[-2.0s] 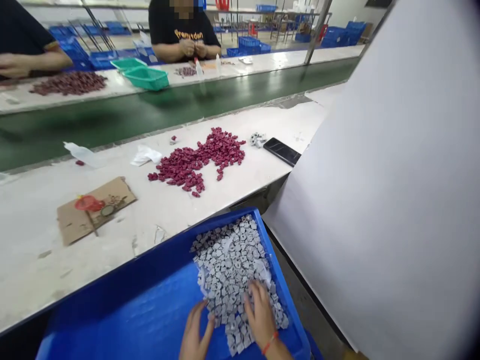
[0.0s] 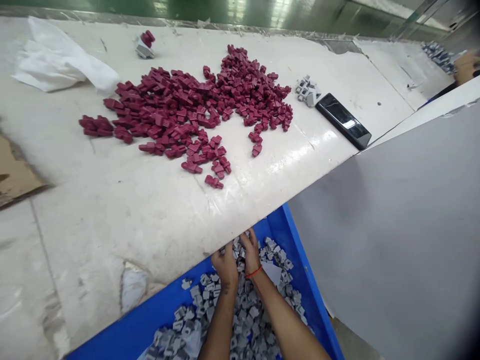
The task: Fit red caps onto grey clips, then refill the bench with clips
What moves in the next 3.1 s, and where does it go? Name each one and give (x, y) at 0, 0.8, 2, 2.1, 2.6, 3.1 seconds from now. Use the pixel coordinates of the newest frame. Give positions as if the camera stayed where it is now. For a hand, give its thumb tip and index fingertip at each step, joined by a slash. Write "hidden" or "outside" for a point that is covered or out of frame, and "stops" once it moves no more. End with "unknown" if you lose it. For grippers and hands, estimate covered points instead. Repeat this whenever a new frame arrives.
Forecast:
thin white liner sheet: hidden hidden (188, 336) (188, 336) (188, 336) (200, 341)

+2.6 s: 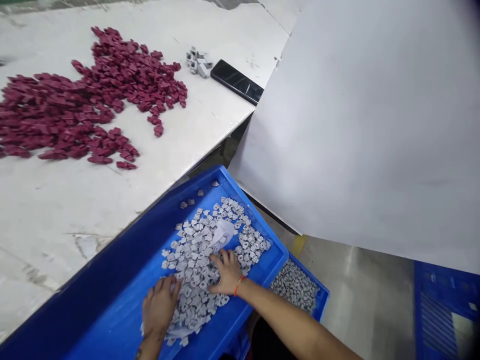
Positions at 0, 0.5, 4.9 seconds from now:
thin white liner sheet: (220, 236) (193, 276) (228, 231)
left hand: (180, 282)/(174, 282) (126, 303)/(115, 303) (209, 232)/(194, 222)
right hand: (207, 294)/(209, 257) (204, 289)/(204, 279) (272, 212)/(271, 209)

